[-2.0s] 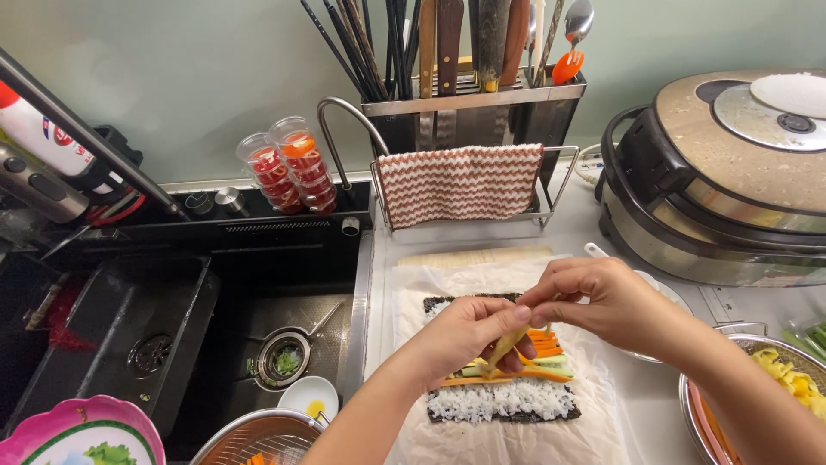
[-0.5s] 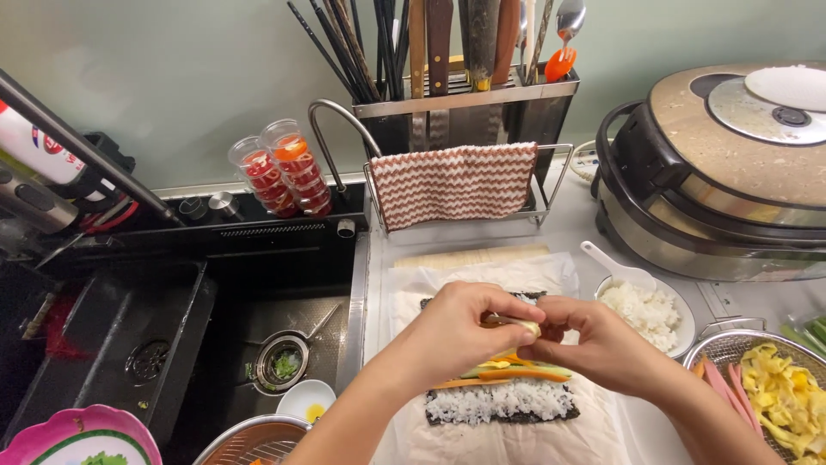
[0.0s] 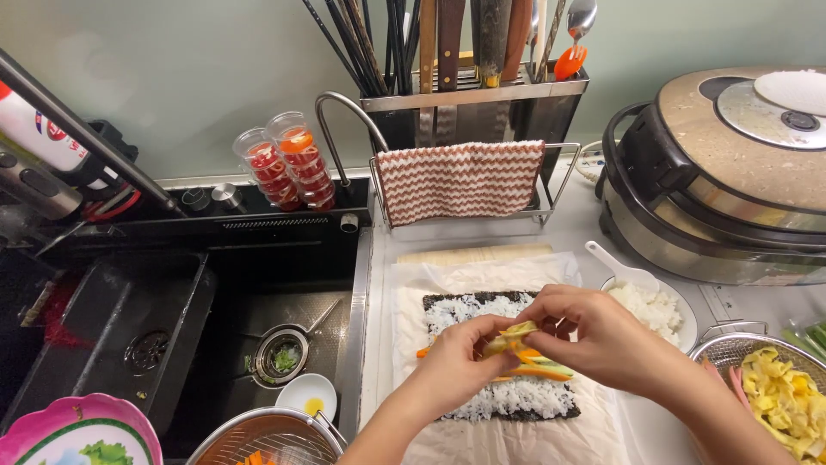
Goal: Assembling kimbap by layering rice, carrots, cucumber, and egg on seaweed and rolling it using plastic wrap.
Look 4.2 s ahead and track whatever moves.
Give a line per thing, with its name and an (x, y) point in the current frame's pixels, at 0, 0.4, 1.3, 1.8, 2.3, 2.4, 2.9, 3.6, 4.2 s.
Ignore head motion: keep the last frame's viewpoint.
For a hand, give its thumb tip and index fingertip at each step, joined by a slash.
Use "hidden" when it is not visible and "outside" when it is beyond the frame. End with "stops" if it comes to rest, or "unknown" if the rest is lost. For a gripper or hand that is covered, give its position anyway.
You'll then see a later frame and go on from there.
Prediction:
yellow egg strips: (510, 338) (509, 339) (427, 353) (447, 351) (517, 347) (526, 344) (506, 324) (503, 360) (521, 357)
left hand: (514, 361)/(523, 331) (519, 359)/(506, 345) (427, 368)/(437, 358) (443, 364)/(451, 355) (512, 356)/(519, 357) (520, 349)/(524, 360) (485, 321)/(485, 326) (467, 371)/(461, 362) (513, 367)/(506, 347)
right hand: (527, 335)/(515, 334) (522, 337)/(506, 315) (515, 335)/(497, 333) (553, 355)/(535, 356) (540, 365)/(527, 327) (533, 360)/(521, 333) (540, 337)/(528, 332) (540, 367)/(539, 352) (541, 367)/(543, 354)

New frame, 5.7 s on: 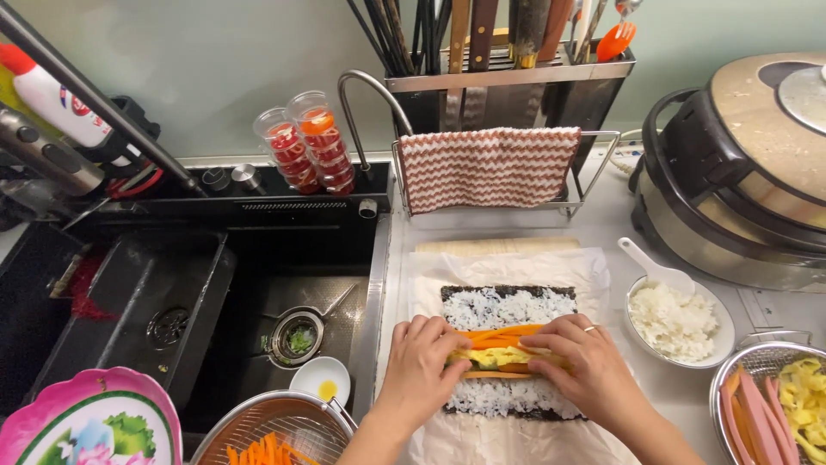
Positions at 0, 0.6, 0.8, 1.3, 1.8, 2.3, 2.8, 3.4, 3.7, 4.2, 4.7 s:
yellow egg strips: (498, 355) (536, 360) (536, 356) (544, 356) (523, 357) (523, 357) (523, 357) (513, 346) (509, 343) hidden hidden
kimbap (seaweed with rice and fillings): (508, 351) (508, 351) (508, 351) (508, 351) (508, 351) (516, 356) (518, 349) (512, 335) (510, 330) (513, 324) (511, 318)
left hand: (469, 362)/(467, 347) (523, 373)/(512, 330) (536, 370)/(521, 340) (534, 361)/(529, 352) (522, 369)/(522, 336) (518, 419)/(509, 393) (509, 385)/(507, 386) (498, 381)/(501, 324) (501, 374)/(499, 331) (497, 340)/(489, 340) (495, 318)/(479, 319)
right hand: (529, 364)/(523, 343) (581, 331)/(556, 302) (553, 356)/(542, 319) (554, 357)/(550, 348) (546, 417)/(544, 388) (550, 400)/(552, 402) (540, 405)/(543, 362) (537, 375)/(527, 317) (536, 373)/(524, 331) (538, 337)/(533, 344) (530, 324)/(533, 325)

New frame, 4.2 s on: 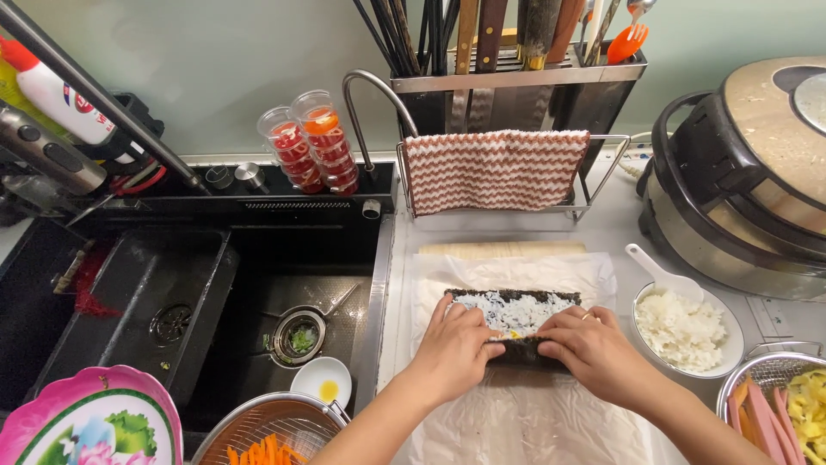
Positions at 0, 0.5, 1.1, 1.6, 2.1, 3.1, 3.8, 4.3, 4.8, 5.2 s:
kimbap (seaweed with rice and fillings): (518, 336) (514, 332) (507, 330) (504, 330) (511, 328) (513, 327) (513, 319) (519, 315) stops
left hand: (500, 347)/(492, 346) (498, 324)/(482, 324) (469, 315)/(475, 327) (462, 315)/(469, 323) (520, 361)/(516, 320) (503, 357)/(490, 319) (513, 351)/(483, 321) (499, 347)/(500, 308) (525, 337)/(490, 310) (507, 340)/(508, 297)
right hand: (542, 344)/(536, 351) (533, 330)/(537, 332) (532, 327)/(534, 324) (528, 324)/(537, 326) (528, 321)/(539, 321) (537, 358)/(539, 318) (522, 345)/(530, 307) (537, 359)/(544, 312) (538, 335)/(539, 300) (525, 346)/(527, 304)

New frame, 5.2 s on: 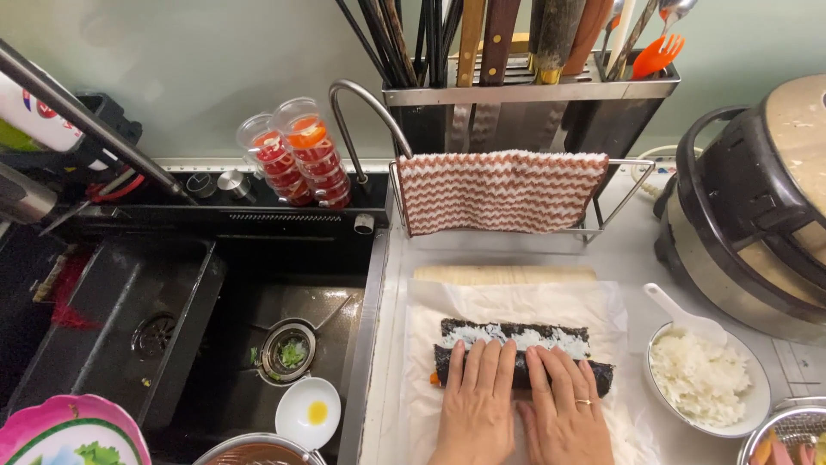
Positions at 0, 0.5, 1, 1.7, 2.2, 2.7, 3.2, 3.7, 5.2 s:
kimbap (seaweed with rice and fillings): (520, 366) (517, 357) (514, 355) (519, 353) (517, 344) (522, 336) (526, 332) (521, 326) (519, 289)
left hand: (507, 392)/(510, 343) (518, 381)/(501, 336) (511, 379)/(480, 335) (514, 377)/(502, 326) (507, 367)/(496, 327) (518, 360)/(518, 312) (514, 353)/(517, 317) (520, 343)/(511, 307) (501, 308)/(510, 262)
right hand: (527, 397)/(531, 353) (533, 377)/(528, 332) (522, 380)/(535, 329) (523, 377)/(530, 330) (532, 368)/(530, 323) (528, 363)/(526, 312) (545, 349)/(533, 311) (530, 348)/(522, 303) (522, 319)/(526, 264)

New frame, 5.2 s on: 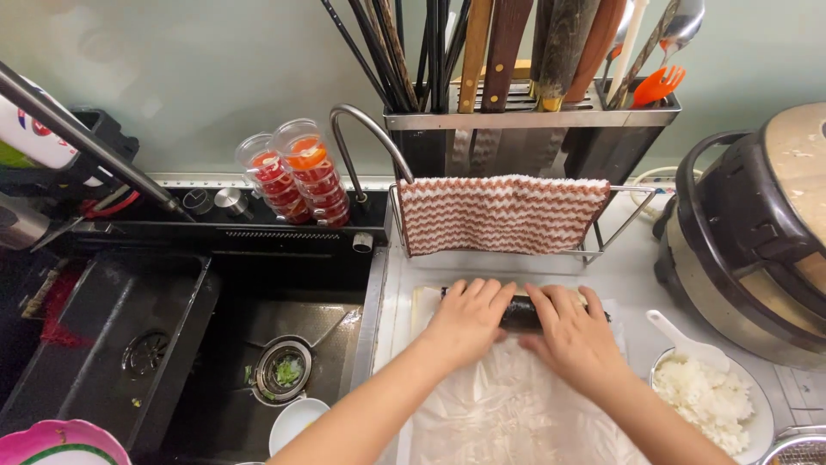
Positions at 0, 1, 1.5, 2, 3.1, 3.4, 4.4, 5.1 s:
kimbap (seaweed with rice and fillings): (521, 311) (535, 460) (539, 444) hidden (512, 394) (517, 410) (533, 411) (533, 392)
translucent white plastic wrap: (514, 394) (514, 394) (525, 454) (507, 399) (517, 360) (524, 366) (523, 374) (524, 361)
left hand: (504, 331)/(512, 285) outside/(516, 440) (525, 446)/(515, 389) unknown
right hand: (524, 342)/(529, 287) (558, 456)/(541, 434) outside (561, 444)/(542, 419) (483, 443)/(493, 378) (486, 444)/(500, 393) (552, 449)/(538, 397) (540, 439)/(541, 387)

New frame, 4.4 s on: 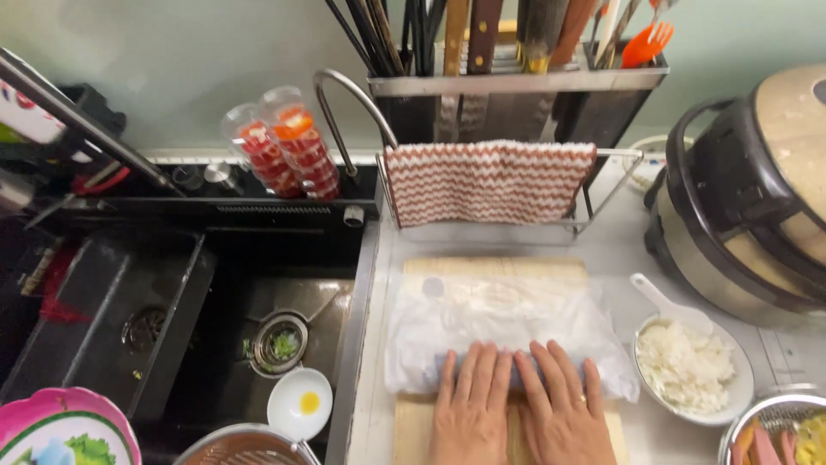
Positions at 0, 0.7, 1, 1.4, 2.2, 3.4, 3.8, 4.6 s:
kimbap (seaweed with rice and fillings): (516, 373) (516, 355) (515, 333) (497, 408) (493, 393) (487, 360) (488, 350) (500, 427)
translucent white plastic wrap: (508, 340) (510, 327) (511, 315) (494, 379) (491, 375) (488, 359) (490, 350) (495, 407)
left hand: (509, 406)/(505, 360) (508, 383)/(506, 339) (525, 354)/(503, 319) (476, 405)/(486, 393) (489, 420)/(478, 366) (479, 383)/(475, 340) (488, 353)/(474, 339) (475, 446)/(479, 406)
right hand: (534, 409)/(521, 360) (524, 402)/(525, 351) (519, 366)/(520, 317) (528, 419)/(508, 386) (496, 423)/(504, 371) (495, 390)/(487, 345) (508, 360)/(494, 319) outside/(525, 443)

